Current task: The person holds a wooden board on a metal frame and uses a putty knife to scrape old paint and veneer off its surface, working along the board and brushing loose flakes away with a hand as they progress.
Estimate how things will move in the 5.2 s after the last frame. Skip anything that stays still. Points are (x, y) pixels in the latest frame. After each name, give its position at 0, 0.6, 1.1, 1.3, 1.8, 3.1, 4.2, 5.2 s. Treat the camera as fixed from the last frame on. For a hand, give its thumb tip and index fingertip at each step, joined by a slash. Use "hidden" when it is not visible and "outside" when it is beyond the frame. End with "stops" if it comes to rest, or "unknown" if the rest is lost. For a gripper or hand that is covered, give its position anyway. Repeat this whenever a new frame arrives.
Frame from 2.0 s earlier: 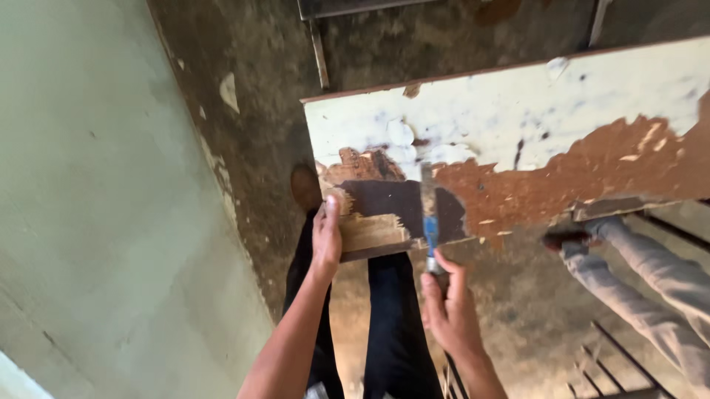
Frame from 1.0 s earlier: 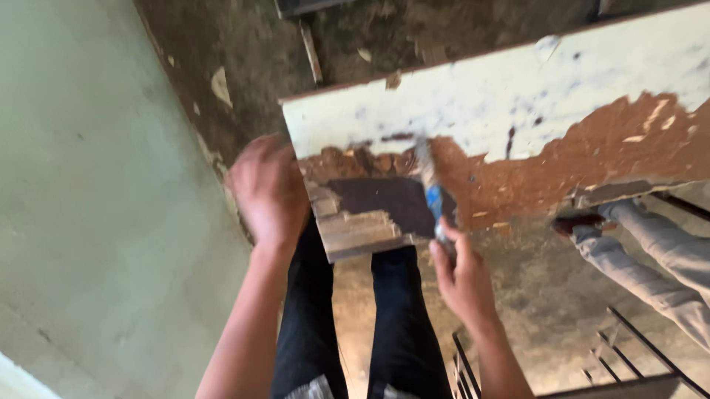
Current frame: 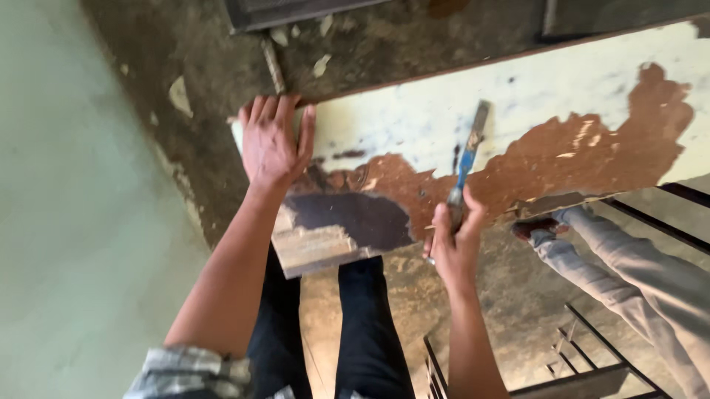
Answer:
blue-necked putty knife: (465, 168) (388, 244) (350, 185) (366, 219) (375, 243) (367, 207) (382, 219) (409, 140)
wooden board with peeling white veneer: (488, 144) (448, 155) (449, 155) (460, 156) (453, 155) (452, 161) (465, 152) (472, 152)
dark-stained white veneer flake: hidden hidden hidden hidden (361, 151) (368, 144) (363, 147) (404, 74)
left hand: (306, 107)/(294, 98) (256, 146)/(258, 150) (254, 151)/(257, 157) (255, 150)/(263, 160) (254, 148)/(264, 162) (250, 150)/(260, 157) (250, 155)/(260, 165) (247, 156)/(254, 163)
right hand: (439, 209)/(459, 191) (384, 286)/(392, 271) (350, 236)/(360, 225) (361, 262)/(373, 247) (370, 283)/(380, 268) (363, 235)/(370, 221) (369, 247)/(381, 237) (398, 180)/(410, 171)

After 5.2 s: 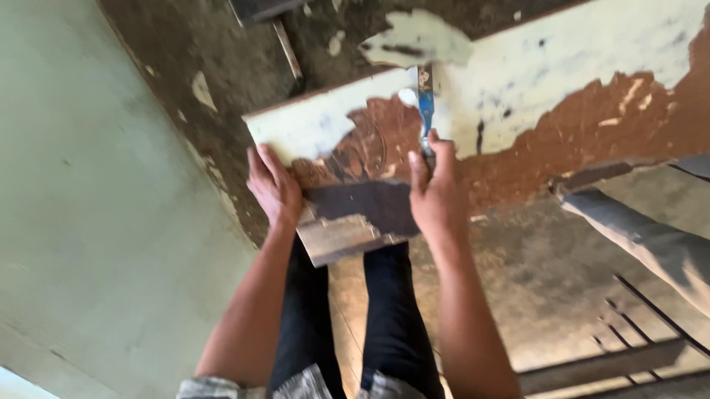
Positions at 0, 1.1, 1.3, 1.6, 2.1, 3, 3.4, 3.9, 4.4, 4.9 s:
blue-necked putty knife: (426, 113) (420, 182) (409, 171) (426, 133) (419, 149) (397, 164) (405, 176) (355, 185) (361, 206) (357, 208)
wooden board with peeling white veneer: (494, 122) (501, 122) (500, 119) (490, 119) (496, 112) (492, 115) (493, 111) (502, 109) stops
left hand: (262, 145)/(271, 150) (270, 145)/(289, 150) (270, 145)/(289, 150) (265, 146)/(282, 150) (261, 146)/(282, 149) (289, 175)/(276, 172) (285, 175)/(281, 170) (260, 184)/(288, 175) (267, 183)/(300, 174) (267, 183)/(305, 173)
right hand: (415, 158)/(429, 146) (434, 215)/(441, 205) (422, 202)/(428, 190) (455, 162)/(441, 144) (458, 178)/(453, 156) (420, 196)/(424, 179) (424, 195)/(419, 185) (373, 212)/(378, 201) (367, 229)/(373, 216) (368, 241)/(372, 224)

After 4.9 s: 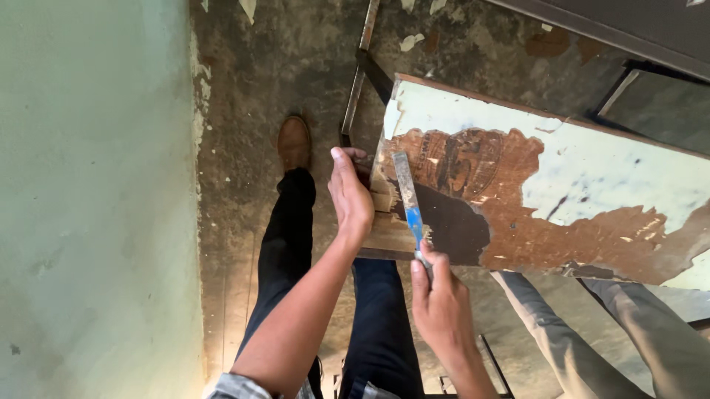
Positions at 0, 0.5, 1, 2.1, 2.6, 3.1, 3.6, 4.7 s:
blue-necked putty knife: (415, 222) (404, 209) (392, 225) (486, 232) (453, 208) (448, 255) (441, 271) (486, 248)
wooden board with peeling white veneer: (560, 194) (560, 194) (560, 194) (560, 194) (560, 194) (547, 211) (559, 209) (550, 211)
left hand: (333, 152)/(361, 159) (315, 154)/(352, 160) (314, 148)/(351, 154) (388, 157)/(410, 159) (469, 130)/(483, 114) (477, 205)/(489, 157) (476, 197)/(495, 158) (472, 204)/(485, 159)
right hand: (414, 258)/(422, 243) (397, 251)/(407, 243) (390, 252)/(392, 237) (474, 264)/(477, 251) (437, 252)/(440, 241) (434, 294)/(442, 279) (426, 290)/(435, 277) (470, 271)/(476, 261)

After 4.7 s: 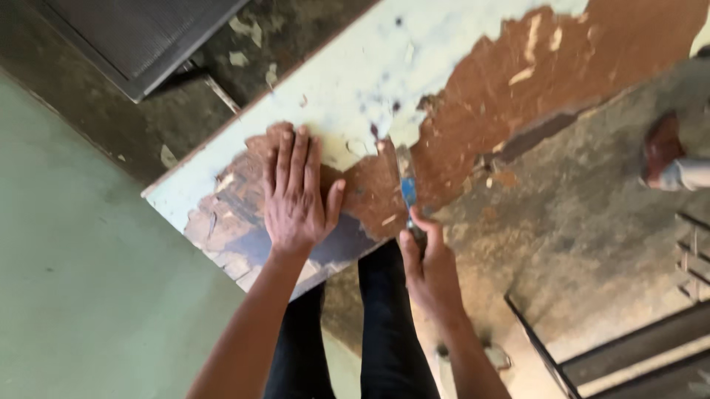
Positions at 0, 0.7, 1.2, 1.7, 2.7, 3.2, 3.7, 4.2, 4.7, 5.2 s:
blue-necked putty knife: (409, 195) (414, 180) (429, 156) (444, 145) (479, 130) (471, 157) (470, 126) (447, 163) (463, 139) (399, 24)
wooden board with peeling white veneer: (433, 105) (434, 105) (444, 95) (447, 92) (462, 78) (463, 83) (458, 93) (464, 75) (461, 61) (462, 62)
long jagged white veneer flake: (413, 94) (413, 94) (426, 92) (427, 89) (457, 73) outside hidden hidden hidden hidden
left hand: (341, 178)/(312, 135) (337, 179)/(308, 138) (338, 181)/(313, 140) (338, 182)/(316, 144) (430, 90)/(439, 87) (374, 53)/(340, 15) (352, 59)/(343, 39) (343, 44)/(340, 25) (342, 31)/(333, 6) (265, 73)/(236, 44)
right hand: (405, 232)/(414, 212) (409, 216)/(419, 204) (417, 176)/(428, 167) (434, 165)/(453, 158) (485, 165)/(491, 172) (475, 205)/(485, 204) (473, 176)/(483, 175) (464, 208)/(471, 191) (490, 178)/(495, 161) (441, 86)/(447, 69)

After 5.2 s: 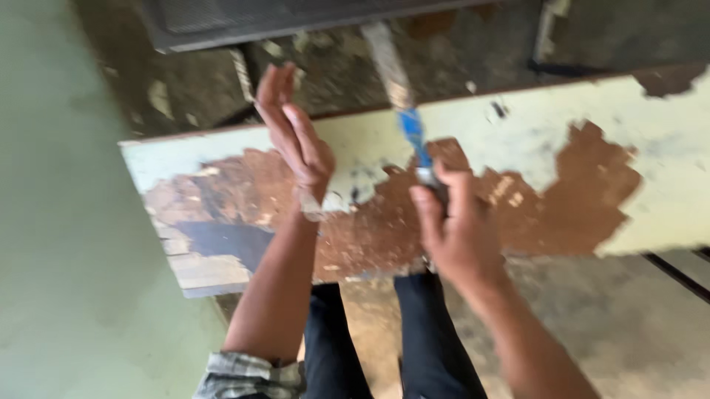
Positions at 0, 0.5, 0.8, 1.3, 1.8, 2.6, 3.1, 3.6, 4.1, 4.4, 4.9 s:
blue-necked putty knife: (413, 130) (442, 259) (440, 241) (436, 227) (351, 143) (435, 213) (431, 225) (381, 222) (379, 237) (373, 237) (379, 239)
wooden board with peeling white veneer: (444, 183) (424, 182) (422, 180) (413, 182) (420, 182) (399, 186) (397, 187) (379, 193) (390, 193) (394, 194) (406, 189)
left hand: (290, 109)/(278, 70) (267, 124)/(248, 104) (271, 126)/(260, 112) (276, 125)/(262, 111) (257, 126)/(255, 109) (268, 123)/(262, 108) (259, 125)/(249, 102) (241, 127)/(246, 98) (266, 132)/(272, 104) (288, 139)/(283, 101) (325, 170)/(326, 161)
right hand: (420, 193)/(431, 181) (454, 300)/(466, 290) (459, 284)/(467, 265) (452, 264)/(463, 249) (396, 199)/(405, 188) (458, 245)/(466, 228) (453, 252)/(460, 237) (400, 260)/(415, 252) (374, 270)/(388, 268) (366, 265)/(384, 265) (377, 281)/(391, 279)

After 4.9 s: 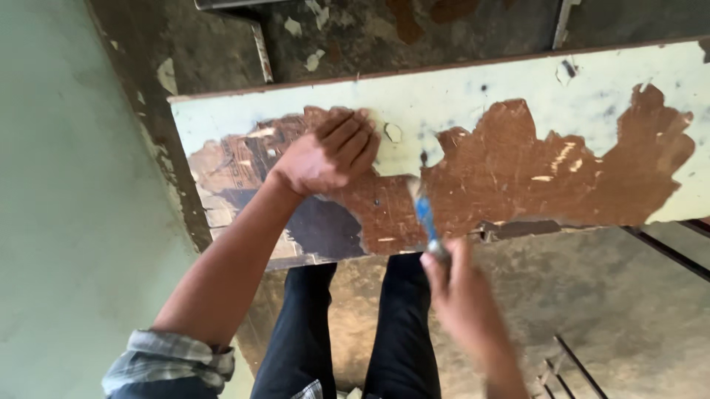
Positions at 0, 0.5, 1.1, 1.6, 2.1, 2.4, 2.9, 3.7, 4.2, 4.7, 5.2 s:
blue-necked putty knife: (425, 214) (399, 213) (396, 228) (386, 219) (375, 186) (374, 181) (383, 192) (393, 206) (392, 190) (450, 183) (442, 212)
wooden board with peeling white veneer: (477, 153) (477, 153) (477, 153) (465, 155) (452, 154) (451, 157) (472, 157) (469, 160) (474, 158) (479, 154) (479, 154)
broad white veneer flake: (404, 150) (401, 155) hidden hidden hidden hidden outside stops
left hand: (370, 143)/(372, 132) (365, 141)/(369, 134) (278, 56)/(221, 6) (313, 95)/(304, 83) (310, 94)/(308, 85) (305, 91)/(308, 81) (351, 120)/(342, 81) (359, 83)/(356, 52) (361, 93)/(364, 79) (393, 136)/(401, 99) (393, 125)/(396, 110)
right hand: (425, 255)/(437, 255) (390, 251)/(402, 247) (390, 266)/(401, 262) (381, 258)/(389, 252) (361, 221)/(371, 225) (362, 213)/(375, 218) (373, 222)/(385, 224) (379, 234)/(390, 239) (378, 220)/(388, 223) (453, 223)/(466, 233) (448, 247)/(460, 240)

